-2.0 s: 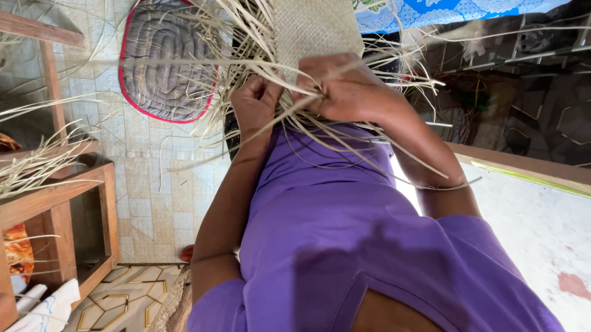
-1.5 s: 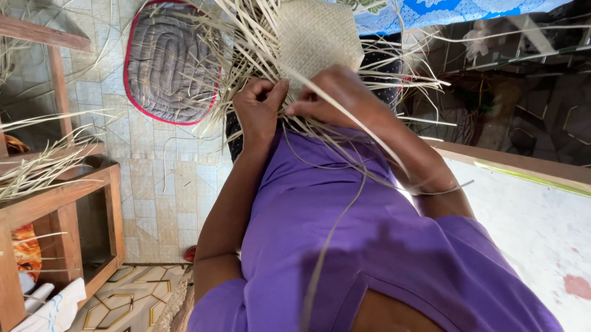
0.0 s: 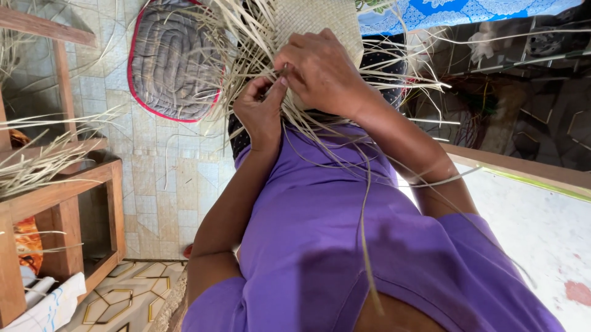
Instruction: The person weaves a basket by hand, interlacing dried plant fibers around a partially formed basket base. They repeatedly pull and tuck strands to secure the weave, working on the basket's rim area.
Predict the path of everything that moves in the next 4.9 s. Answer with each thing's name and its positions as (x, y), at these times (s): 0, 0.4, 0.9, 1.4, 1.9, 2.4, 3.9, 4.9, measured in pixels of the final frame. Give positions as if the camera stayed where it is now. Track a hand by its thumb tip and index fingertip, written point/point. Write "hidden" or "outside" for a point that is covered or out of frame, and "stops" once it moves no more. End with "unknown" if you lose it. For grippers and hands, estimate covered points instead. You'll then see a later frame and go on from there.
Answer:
partly woven straw basket with loose fiber strands: (314, 39) (313, 43) (320, 51) (321, 47) (332, 59) (354, 65) (347, 69) (351, 61)
left hand: (283, 79)/(279, 80) (284, 80)/(273, 86) (290, 82)/(293, 97) (287, 82)/(284, 103) (307, 85)/(302, 97) (251, 99)/(259, 129) (305, 90)/(308, 95) (308, 106)/(310, 108)
right hand: (288, 75)/(282, 73) (283, 75)/(285, 77) (229, 162)/(229, 168) (279, 137)/(262, 123) (338, 96)/(337, 2) (361, 105)/(379, 21) (354, 79)/(351, 63) (320, 129)/(329, 133)

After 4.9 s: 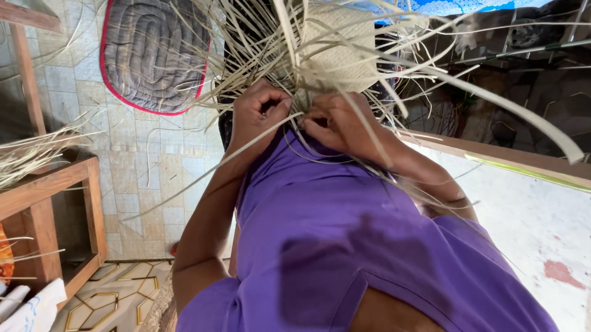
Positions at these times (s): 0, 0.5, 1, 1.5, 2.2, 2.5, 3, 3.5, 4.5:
partly woven straw basket with loose fiber strands: (332, 51) (331, 53) (329, 44) (325, 41) (326, 48) (326, 43) (326, 41) (322, 41) (318, 51)
left hand: (289, 99)/(291, 101) (289, 93)/(294, 98) (292, 92)/(289, 99) (288, 86)/(289, 90) (280, 86)/(285, 96) (285, 84)/(286, 94) (287, 84)/(285, 94) (284, 81)/(283, 88) (280, 75)/(284, 87)
right hand: (302, 123)/(311, 126) (301, 117)/(312, 117) (278, 78)/(280, 89) (285, 83)/(284, 75) (308, 122)/(315, 121) (303, 101)/(313, 102) (279, 72)/(277, 68) (290, 78)/(294, 75) (380, 139)/(384, 124)

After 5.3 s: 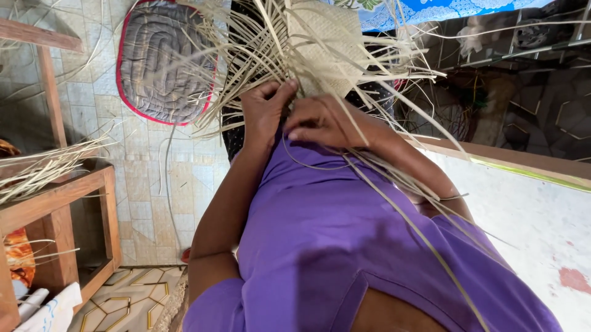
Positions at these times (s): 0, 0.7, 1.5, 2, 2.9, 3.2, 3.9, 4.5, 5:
left hand: (292, 78)/(288, 98) (284, 78)/(286, 80) (286, 80)/(279, 81) (280, 86)/(280, 105) (295, 77)/(299, 92) (263, 82)/(269, 82) (265, 71)/(264, 67) (270, 79)/(273, 79) (274, 85)/(277, 84)
right hand: (287, 132)/(289, 129) (290, 76)/(282, 71) (290, 77)/(287, 79) (262, 96)/(261, 104) (224, 206)/(227, 211) (277, 134)/(262, 126) (343, 63)/(339, 2) (335, 84)/(328, 7) (326, 71)/(327, 42)

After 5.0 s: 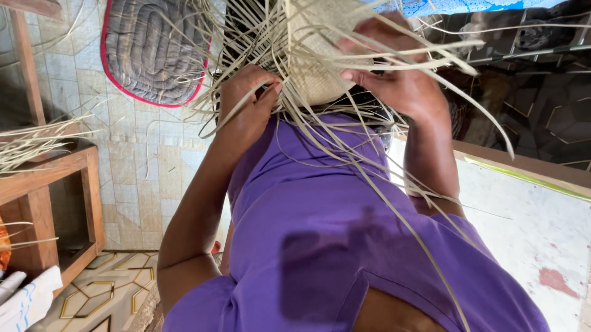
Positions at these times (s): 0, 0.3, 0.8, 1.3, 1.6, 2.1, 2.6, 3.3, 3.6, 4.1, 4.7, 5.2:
left hand: (280, 86)/(283, 85) (281, 89)/(282, 88) (277, 89)/(283, 91) (281, 92)/(283, 97) (282, 89)/(285, 96) (288, 88)/(283, 96) (284, 85)/(279, 96) (281, 82)/(282, 96) (287, 85)/(286, 99) (284, 78)/(284, 86) (283, 80)/(282, 90) (284, 75)/(280, 94)
right hand: (337, 76)/(341, 46) (279, 90)/(265, 76) (288, 120)/(295, 121) (309, 118)/(336, 130) (295, 110)/(304, 110) (263, 83)/(268, 87) (279, 94)/(299, 102) (300, 108)/(306, 105) (295, 84)/(299, 95) (292, 66)/(295, 70) (278, 57)/(285, 56) (302, 114)/(315, 105)

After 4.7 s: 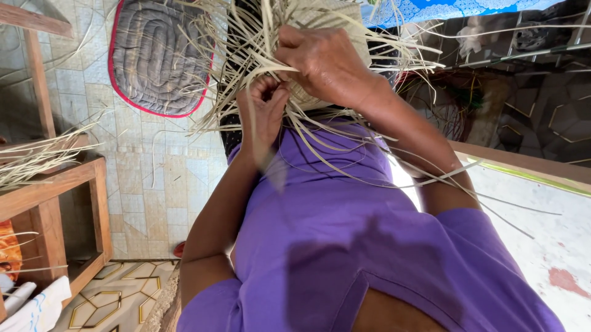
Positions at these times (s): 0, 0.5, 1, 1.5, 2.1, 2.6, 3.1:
left hand: (286, 85)/(285, 95) (287, 80)/(283, 99) (295, 75)/(275, 69) outside (260, 76)/(259, 87) (293, 76)/(285, 99) (291, 75)/(284, 108)
right hand: (281, 63)/(288, 61) (306, 116)/(318, 107) (292, 104)/(303, 98) (294, 121)/(326, 127) (290, 117)/(318, 118) (333, 129)/(349, 122) (362, 143)/(344, 113)

